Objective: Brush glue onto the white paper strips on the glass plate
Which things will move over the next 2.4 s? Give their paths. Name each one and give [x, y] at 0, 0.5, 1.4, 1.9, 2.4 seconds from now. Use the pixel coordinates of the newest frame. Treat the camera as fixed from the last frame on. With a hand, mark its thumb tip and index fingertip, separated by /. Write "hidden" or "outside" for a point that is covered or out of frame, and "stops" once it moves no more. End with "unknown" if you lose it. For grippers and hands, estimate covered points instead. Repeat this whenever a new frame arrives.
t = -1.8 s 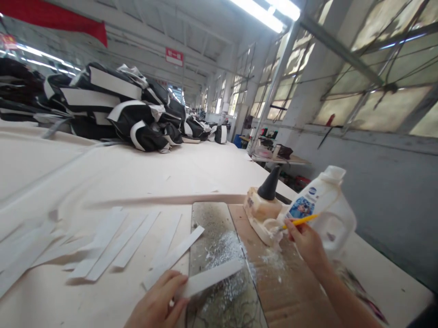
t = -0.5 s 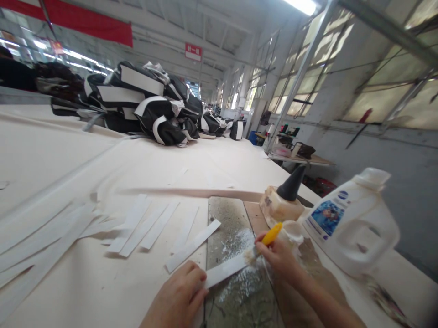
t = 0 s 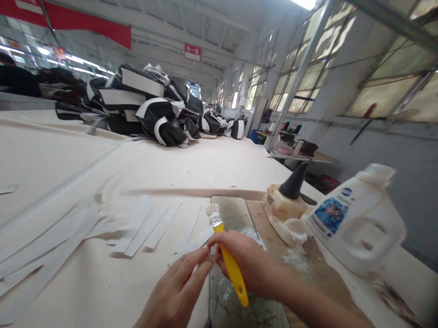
yellow-handled glue brush: [228, 255] [261, 236] [246, 238] [264, 222] [262, 198]
white paper strip: [216, 254] [230, 258] [222, 270] [225, 264] [207, 247]
left hand: [198, 276]/[212, 261] [207, 296]/[211, 280] [201, 292]/[204, 288] [199, 292]/[204, 288] [191, 265]/[193, 261]
right hand: [219, 261]/[209, 248] [247, 234]/[249, 223] [245, 231]/[243, 235] [259, 223]/[259, 229] [255, 200]/[252, 197]

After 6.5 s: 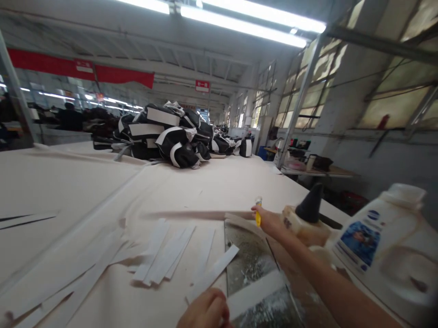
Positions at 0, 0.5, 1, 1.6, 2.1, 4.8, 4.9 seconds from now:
yellow-handled glue brush: [259, 213] [357, 252] [363, 258] [281, 290] [279, 290] [357, 258] [364, 262]
white paper strip: hidden hidden [253, 301] [251, 319] [246, 322] hidden [255, 308]
right hand: [256, 215]/[252, 210] [341, 246]/[343, 258] [349, 255]/[351, 268] [273, 293]/[270, 294] [275, 286]/[270, 287] [345, 254]/[346, 265] [348, 255]/[353, 272]

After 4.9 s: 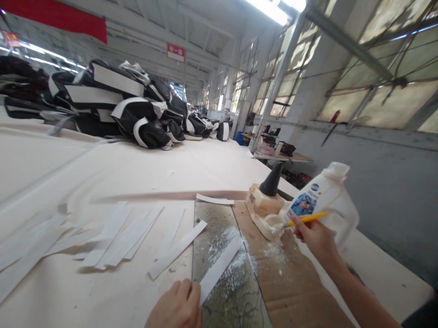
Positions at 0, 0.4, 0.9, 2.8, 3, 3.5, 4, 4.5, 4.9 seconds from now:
yellow-handled glue brush: [302, 220] [272, 236] [253, 224] hidden [233, 195] [252, 242] [302, 217] [300, 222] [276, 231]
white paper strip: [219, 268] [221, 266] [220, 266] [138, 230] [141, 232] stops
white paper strip: [215, 200] [215, 200] [215, 200] hidden [214, 203] [222, 273] [220, 270] [219, 267] [218, 266]
left hand: [188, 303]/[197, 301] [187, 309]/[199, 302] [193, 306]/[201, 304] [139, 249]/[143, 245] [153, 255]/[158, 248] [188, 305]/[199, 292] unknown
right hand: [292, 216]/[294, 228] [264, 235]/[262, 239] [243, 225]/[243, 228] unknown

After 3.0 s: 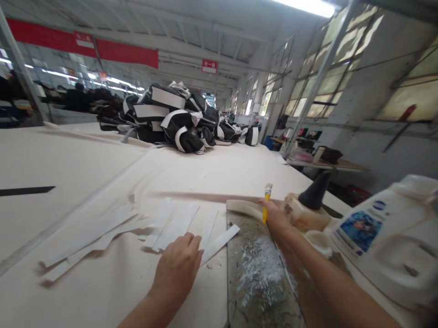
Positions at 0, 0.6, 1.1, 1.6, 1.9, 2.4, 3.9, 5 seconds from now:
yellow-handled glue brush: [266, 203] [291, 257] [360, 240] [357, 246] [324, 251] [299, 239] [280, 242] [267, 250]
white paper strip: [246, 209] [259, 283] [257, 279] [255, 276] [253, 274] [252, 271] [251, 256] [239, 277]
left hand: [195, 248]/[199, 243] [225, 305]/[234, 296] unknown
right hand: [269, 211]/[259, 202] [283, 262]/[273, 252] [347, 233]/[345, 245] [346, 238]/[348, 257] [313, 249]/[309, 257] [288, 237]/[289, 241] [262, 237]/[266, 224] [264, 245]/[263, 254]

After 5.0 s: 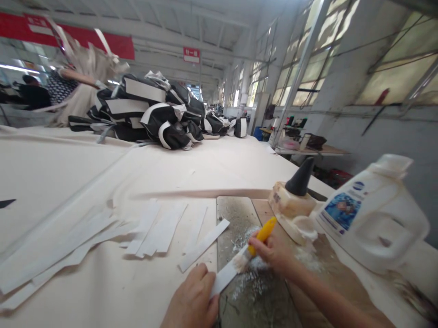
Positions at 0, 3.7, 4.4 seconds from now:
yellow-handled glue brush: [256, 242] [316, 212] [299, 212]
left hand: [211, 296]/[216, 289] [249, 313]/[248, 310] [244, 311]/[232, 320]
right hand: [252, 238]/[253, 246] [305, 208]/[312, 219] [247, 271]/[252, 287]

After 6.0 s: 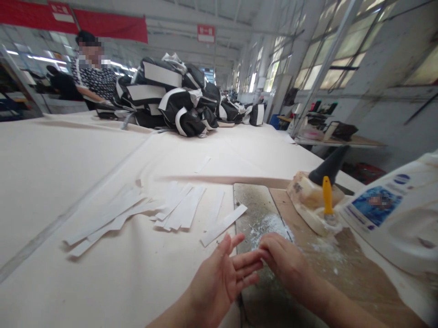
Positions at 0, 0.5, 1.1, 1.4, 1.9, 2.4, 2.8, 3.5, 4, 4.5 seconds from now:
left hand: [229, 233]/[243, 236] [234, 237]/[243, 235] [223, 228]/[243, 233] [214, 224]/[239, 227] [209, 224]/[235, 225] [208, 223]/[235, 223] [209, 225]/[237, 222] [209, 225]/[240, 225] [227, 232]/[249, 238] [235, 243]/[251, 237]
right hand: [263, 251]/[261, 258] [262, 256]/[257, 263] [265, 252]/[260, 258] [265, 256]/[259, 260] [249, 273]/[237, 274] [257, 256]/[254, 264] [249, 265]/[241, 270] [241, 270]/[230, 272] [232, 258]/[224, 260] [239, 245]/[234, 252]

